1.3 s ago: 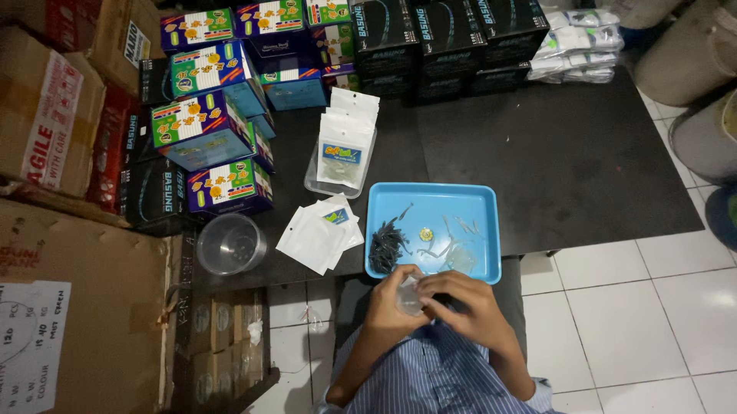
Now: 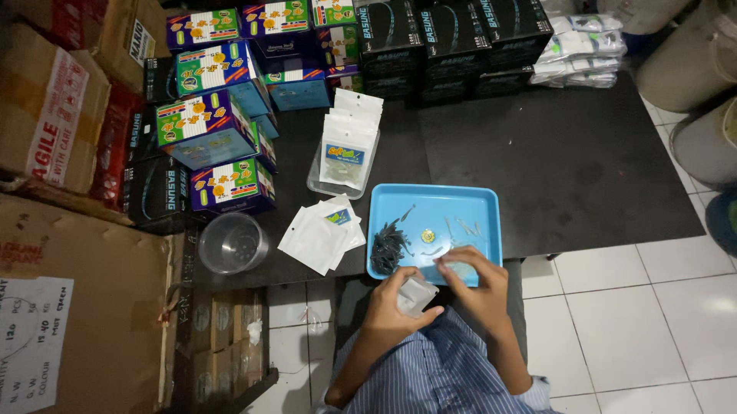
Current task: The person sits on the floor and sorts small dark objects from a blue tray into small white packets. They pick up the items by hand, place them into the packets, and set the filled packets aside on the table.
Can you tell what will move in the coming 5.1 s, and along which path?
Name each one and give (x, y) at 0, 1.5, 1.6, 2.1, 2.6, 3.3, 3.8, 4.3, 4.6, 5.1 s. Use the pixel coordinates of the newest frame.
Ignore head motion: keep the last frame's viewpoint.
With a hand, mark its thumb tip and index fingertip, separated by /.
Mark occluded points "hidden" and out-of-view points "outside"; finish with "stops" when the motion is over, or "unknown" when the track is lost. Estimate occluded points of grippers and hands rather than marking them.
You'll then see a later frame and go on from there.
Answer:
small clear soft lure: (431, 253) (430, 248) (431, 245) (419, 285) hidden hidden hidden hidden hidden hidden
small clear soft lure: (448, 227) (448, 227) (448, 227) (448, 227) (448, 227) (443, 229) (435, 285) hidden hidden hidden
right hand: (441, 267)/(441, 260) (437, 255)/(436, 252) (435, 249)/(434, 245) (420, 303)/(420, 286) (440, 262)/(439, 257) (445, 247)/(442, 238) (434, 286)/(443, 291) (436, 287)/(440, 290) (467, 272)/(455, 255) (454, 260)/(450, 255)

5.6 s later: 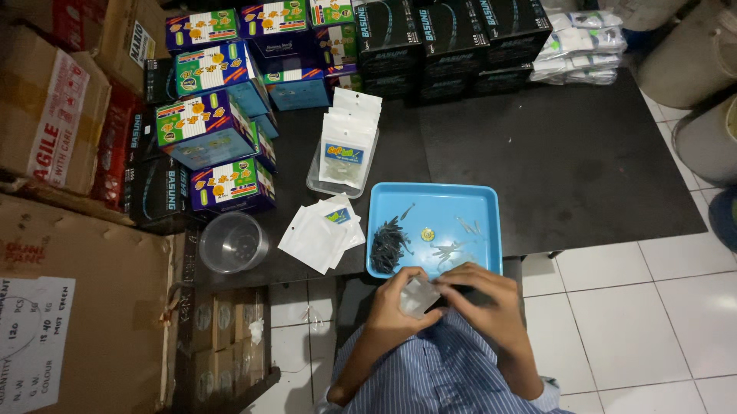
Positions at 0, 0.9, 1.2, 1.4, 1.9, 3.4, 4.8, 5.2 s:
right hand: (434, 291)/(436, 282) (447, 263)/(440, 250) (453, 262)/(446, 259) (446, 257)/(439, 243) (438, 293)/(425, 287) (450, 263)/(452, 265) (432, 286)/(429, 282) (443, 267)/(440, 257)

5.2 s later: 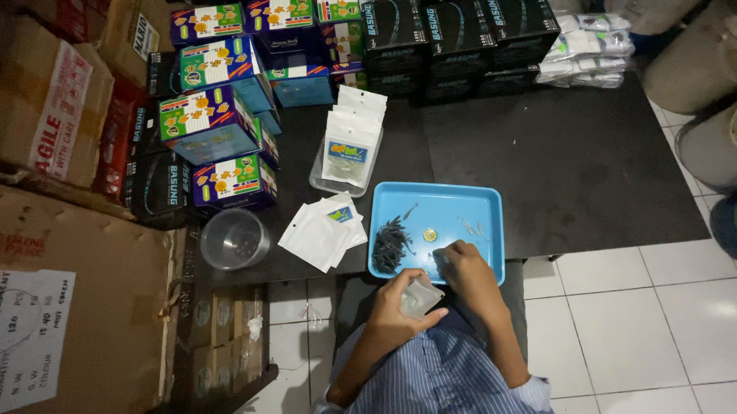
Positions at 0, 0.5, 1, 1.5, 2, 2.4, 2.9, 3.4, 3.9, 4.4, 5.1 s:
small clear soft lure: hidden (443, 255) (441, 263) (421, 287) hidden hidden hidden hidden hidden hidden hidden
right hand: (445, 267)/(442, 257) (443, 259)/(441, 259) (451, 274)/(449, 270) (427, 303)/(420, 292) (443, 267)/(448, 265) (444, 261)/(447, 265) (431, 298)/(430, 293) (432, 295)/(426, 287) (456, 257)/(449, 243) (452, 253)/(448, 242) (440, 289)/(440, 281)

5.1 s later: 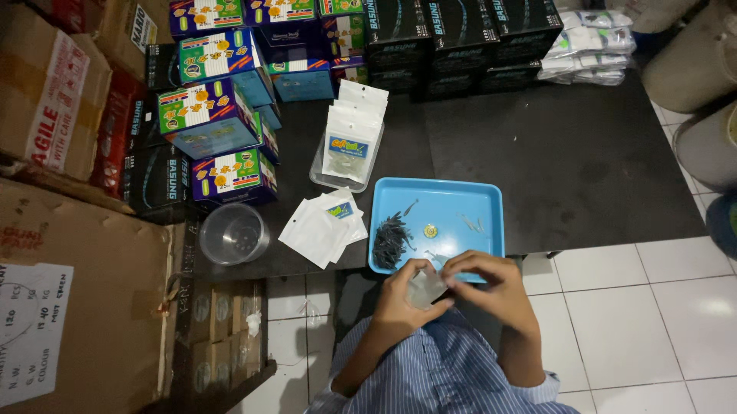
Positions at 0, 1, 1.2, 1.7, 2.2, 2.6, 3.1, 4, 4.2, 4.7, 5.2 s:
small translucent white packet: (425, 289) (421, 292) (422, 294) (420, 293) (420, 295) (420, 295) (422, 293) (421, 295) (420, 295) (420, 303) (420, 303)
left hand: (451, 306)/(435, 272) (446, 304)/(431, 278) (448, 306)/(432, 277) (445, 306)/(425, 275) (448, 309)/(432, 276) (446, 307)/(430, 280) (446, 306)/(430, 279) (445, 308)/(430, 281) (444, 309)/(427, 282) (442, 318)/(432, 283) (446, 316)/(430, 288)
right hand: (444, 284)/(444, 277) (459, 243)/(468, 250) (452, 249)/(463, 245) (441, 265)/(446, 256) (441, 280)/(437, 274) (464, 258)/(452, 235) (471, 252)/(457, 230) (458, 252)/(456, 244) (451, 247)/(448, 241) (429, 305)/(425, 298) (469, 254)/(469, 231)

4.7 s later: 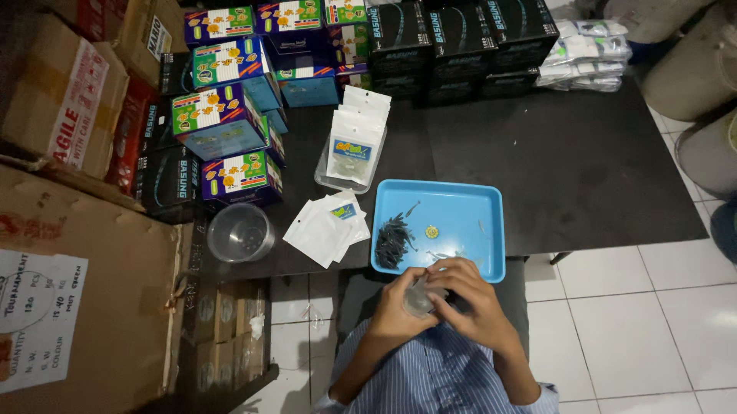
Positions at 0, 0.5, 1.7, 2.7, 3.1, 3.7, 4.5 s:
small translucent white packet: (420, 297) (421, 296) (420, 289) (420, 280) (423, 282) stops
left hand: (442, 311)/(433, 278) (445, 309)/(430, 282) (444, 299)/(430, 276) stops
right hand: (429, 296)/(425, 289) (470, 253)/(469, 230) (454, 233)/(459, 227) (483, 247)/(476, 227) (487, 250)/(479, 234) (475, 257)/(466, 232) (449, 257)/(448, 253)

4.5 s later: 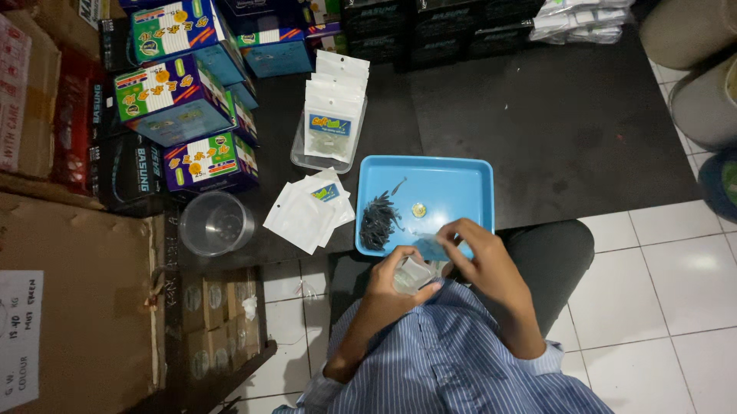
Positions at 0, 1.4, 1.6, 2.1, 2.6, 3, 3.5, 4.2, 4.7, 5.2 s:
small clear soft lure: hidden (421, 233) (422, 239) (417, 264) hidden hidden hidden hidden hidden hidden
right hand: (438, 245)/(438, 241) (431, 239)/(427, 233) (435, 250)/(427, 234) (425, 282)/(420, 275) (438, 245)/(433, 234) (433, 244)/(435, 242) (429, 268)/(425, 264) (462, 244)/(452, 236) (454, 238)/(450, 227) (439, 279)/(439, 282)

